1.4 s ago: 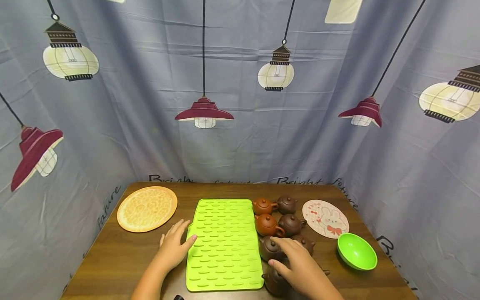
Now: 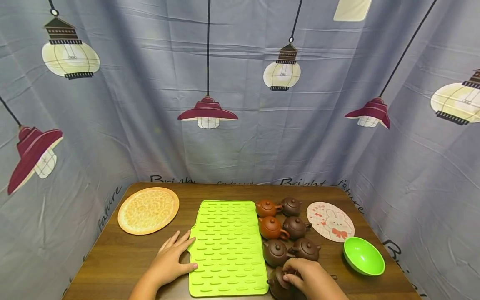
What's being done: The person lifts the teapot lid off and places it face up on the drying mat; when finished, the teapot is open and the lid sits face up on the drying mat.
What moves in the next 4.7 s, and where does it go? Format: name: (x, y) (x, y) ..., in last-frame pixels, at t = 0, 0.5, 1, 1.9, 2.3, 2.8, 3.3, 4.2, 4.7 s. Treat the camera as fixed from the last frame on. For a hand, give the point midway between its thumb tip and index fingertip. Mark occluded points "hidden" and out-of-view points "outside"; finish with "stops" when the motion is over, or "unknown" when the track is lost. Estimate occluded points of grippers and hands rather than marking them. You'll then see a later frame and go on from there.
dark brown clay teapot lid: (284, 277) (272, 266) (263, 263) (233, 262) (218, 270) (209, 280) stops
right hand: (288, 280) (280, 265) (268, 262) (236, 262) (222, 272) (214, 280) (211, 282) (215, 282) (220, 278)

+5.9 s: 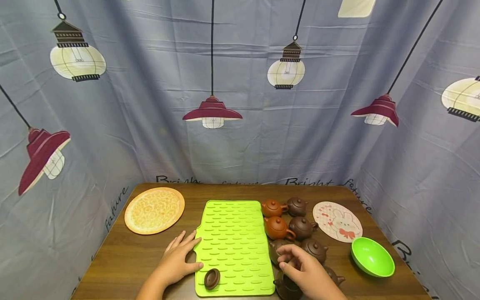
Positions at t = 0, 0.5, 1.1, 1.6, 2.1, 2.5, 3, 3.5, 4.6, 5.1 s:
dark brown clay teapot lid: (326, 277) (326, 277) (326, 277) (327, 277) (329, 273) (327, 271) (322, 269) (314, 265) (287, 262) (272, 263)
right hand: (282, 259) (308, 260) (330, 270) (333, 278) (336, 273) (336, 271) (328, 272) (319, 267) (290, 261) (275, 264)

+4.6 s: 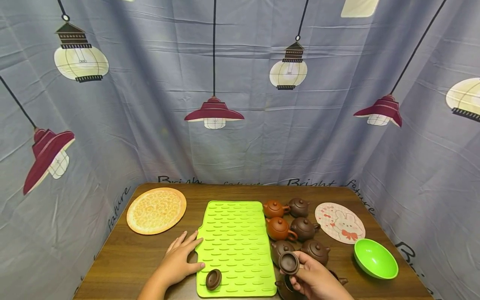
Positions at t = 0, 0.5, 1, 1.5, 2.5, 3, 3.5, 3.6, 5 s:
dark brown clay teapot lid: (289, 263) (273, 264) (257, 266) (246, 275) (245, 281) (247, 281) stops
right hand: (292, 262) (277, 265) (260, 266) (254, 277) (254, 285) (255, 288) (261, 285) (260, 284) (290, 243)

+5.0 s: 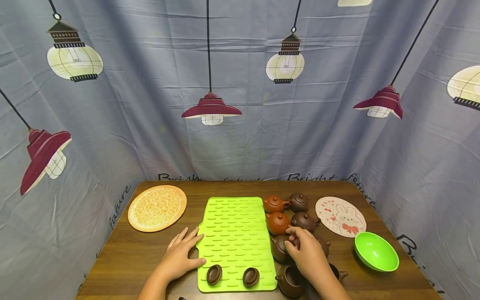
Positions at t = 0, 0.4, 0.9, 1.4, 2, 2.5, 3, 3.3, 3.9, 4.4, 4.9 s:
small dark brown teapot lid: (284, 243) (285, 243) (283, 241) (282, 239) (266, 231) (251, 229) (234, 233) (224, 237) (215, 246) stops
right hand: (290, 238) (289, 245) (290, 246) (291, 240) (270, 231) (253, 231) (237, 235) (228, 238) (221, 248) (222, 252) (226, 249)

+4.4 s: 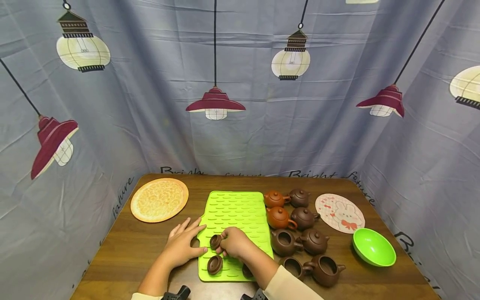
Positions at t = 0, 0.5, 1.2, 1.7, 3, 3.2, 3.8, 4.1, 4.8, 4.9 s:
right hand: (223, 244) (227, 242) (248, 232) (268, 225) (312, 230) (314, 232) (320, 235) (321, 236) (324, 232) (325, 229)

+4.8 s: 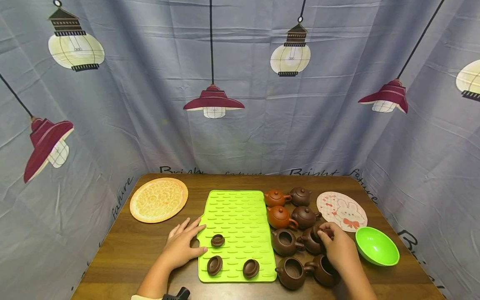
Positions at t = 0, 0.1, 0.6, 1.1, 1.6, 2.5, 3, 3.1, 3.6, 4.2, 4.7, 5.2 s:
small dark brown teapot lid: (318, 231) (319, 229) (316, 227) (308, 225) (293, 223) (265, 223) (249, 229) (246, 231) (243, 239) stops
right hand: (325, 232) (327, 229) (324, 227) (313, 225) (299, 223) (268, 224) (254, 229) (253, 232) (250, 239) (251, 240) (253, 240) (266, 219)

